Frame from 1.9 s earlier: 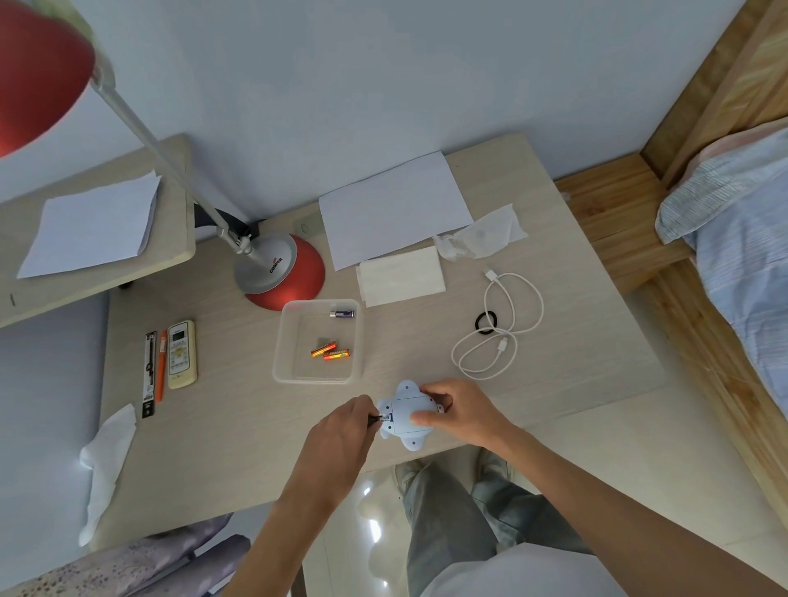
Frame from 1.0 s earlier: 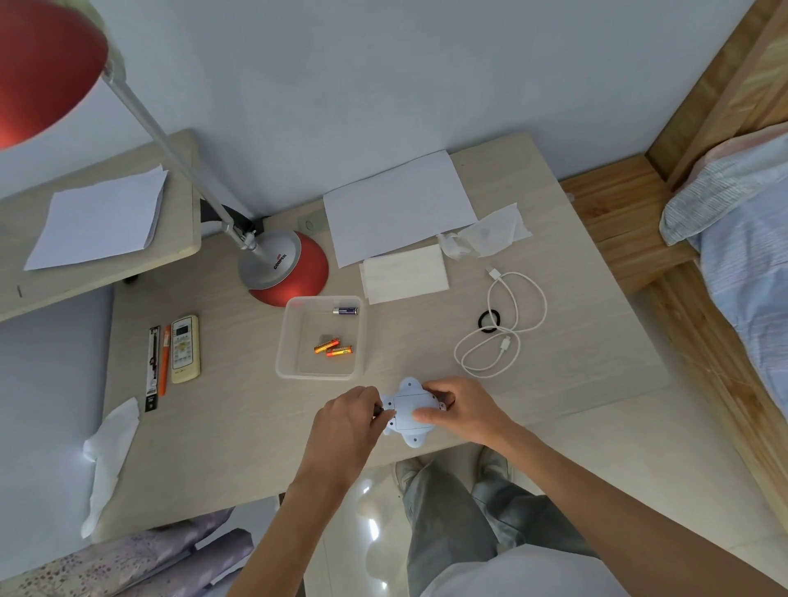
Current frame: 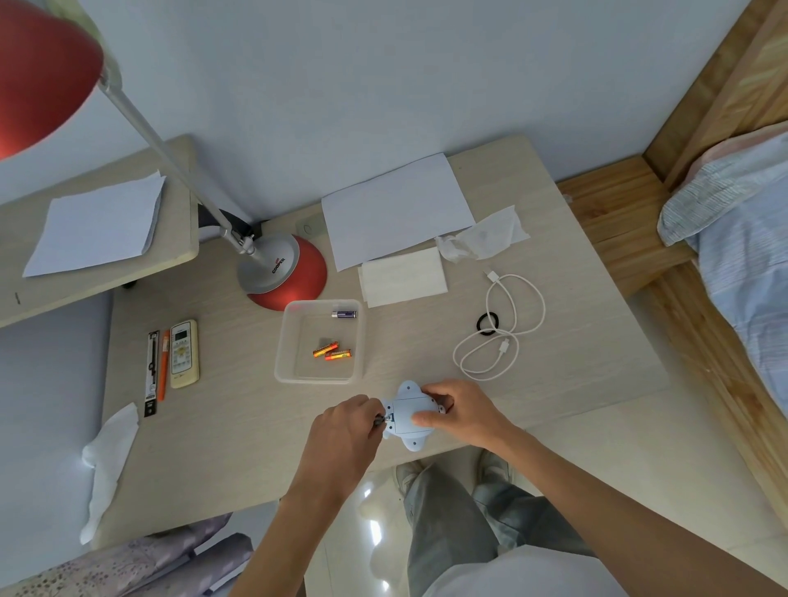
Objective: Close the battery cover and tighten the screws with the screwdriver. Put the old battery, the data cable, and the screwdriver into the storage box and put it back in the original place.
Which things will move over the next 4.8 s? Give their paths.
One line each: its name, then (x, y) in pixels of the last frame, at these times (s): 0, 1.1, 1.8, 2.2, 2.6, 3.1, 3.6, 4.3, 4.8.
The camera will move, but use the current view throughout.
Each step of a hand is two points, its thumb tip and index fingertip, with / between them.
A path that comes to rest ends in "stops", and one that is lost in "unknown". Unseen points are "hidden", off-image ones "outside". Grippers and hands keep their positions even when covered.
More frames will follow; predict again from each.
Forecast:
small black screwdriver: (379, 420) (328, 425) (335, 423) stops
white data cable: (500, 327) (500, 327) (500, 327) (500, 327) (493, 332) (527, 344) (547, 355) (444, 317) (319, 320)
black ring band: (488, 324) (488, 324) (488, 324) (488, 324) (488, 324) (484, 326) (476, 326) (291, 322) (250, 329)
left hand: (373, 419)/(372, 426) (336, 426)/(331, 420) (330, 419)/(322, 418) (380, 391)/(366, 377) (457, 328)/(445, 307) (463, 331)/(476, 322) (452, 326)/(471, 323) (277, 315)/(294, 307) (237, 320)/(256, 314)
right hand: (414, 413)/(418, 406) (414, 412)/(417, 402) (414, 417)/(421, 401) (488, 365)/(491, 353) (497, 342)/(507, 331) (539, 347)/(540, 347) (556, 353)/(560, 355) (473, 326)/(468, 316) (359, 318)/(346, 312)

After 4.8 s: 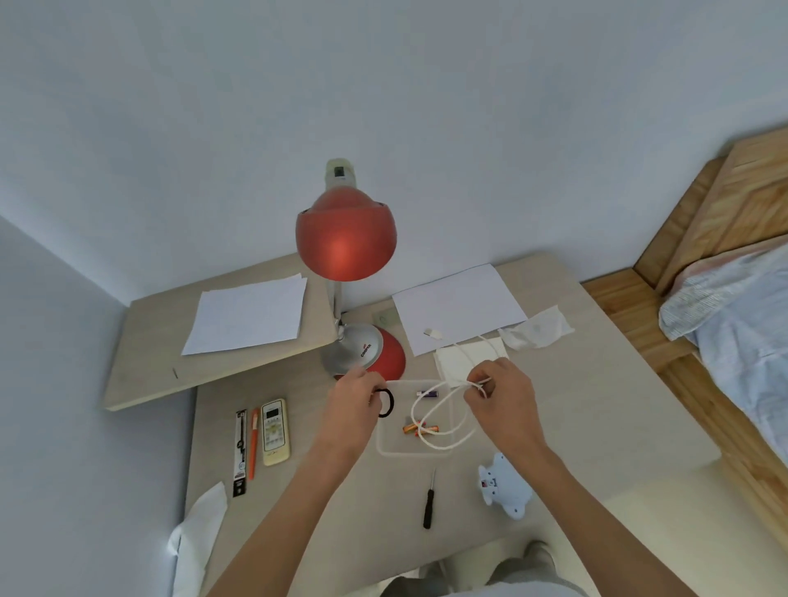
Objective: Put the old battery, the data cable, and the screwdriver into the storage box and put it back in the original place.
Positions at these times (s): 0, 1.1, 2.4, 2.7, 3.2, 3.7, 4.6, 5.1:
small black screwdriver: (430, 500) (430, 500) (430, 500) (430, 500) (431, 501) (433, 512) outside hidden
white data cable: (448, 393) (415, 417) (414, 416) (414, 416) (414, 416) (408, 418) (619, 401) outside
black ring band: (382, 401) (391, 421) (391, 413) (391, 413) (391, 413) (384, 418) (565, 398) outside
clear plastic storage box: (416, 418) (416, 418) (416, 418) (416, 418) (416, 418) (406, 429) (607, 417) outside
left hand: (370, 394)/(385, 389) (385, 420)/(393, 413) (390, 413)/(384, 378) (383, 422)/(385, 385) (380, 430)/(388, 389) (366, 439)/(387, 403) (514, 413)/(559, 389) outside
right hand: (475, 391)/(470, 386) (431, 430)/(427, 423) (433, 452)/(471, 413) (427, 512)/(447, 474) (431, 546)/(436, 519) (433, 512)/(435, 490) outside unknown

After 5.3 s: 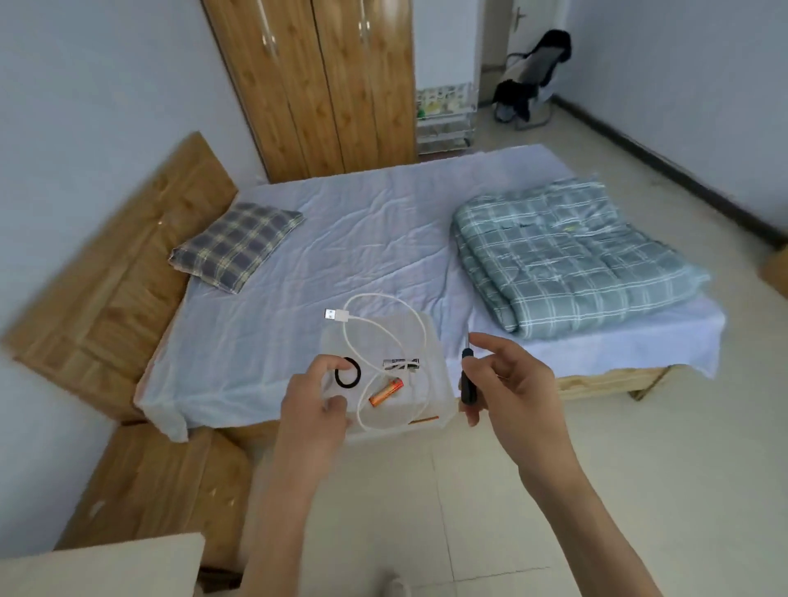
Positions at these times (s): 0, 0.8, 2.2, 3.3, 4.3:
small black screwdriver: (468, 366) outside outside outside outside
white data cable: (385, 357) outside outside outside outside
black ring band: (347, 372) (755, 217) outside outside outside
clear plastic storage box: (388, 374) (779, 240) outside outside outside
left hand: (330, 399)/(354, 368) (724, 231)/(767, 220) outside outside outside
right hand: (471, 361)/(467, 342) outside outside outside outside

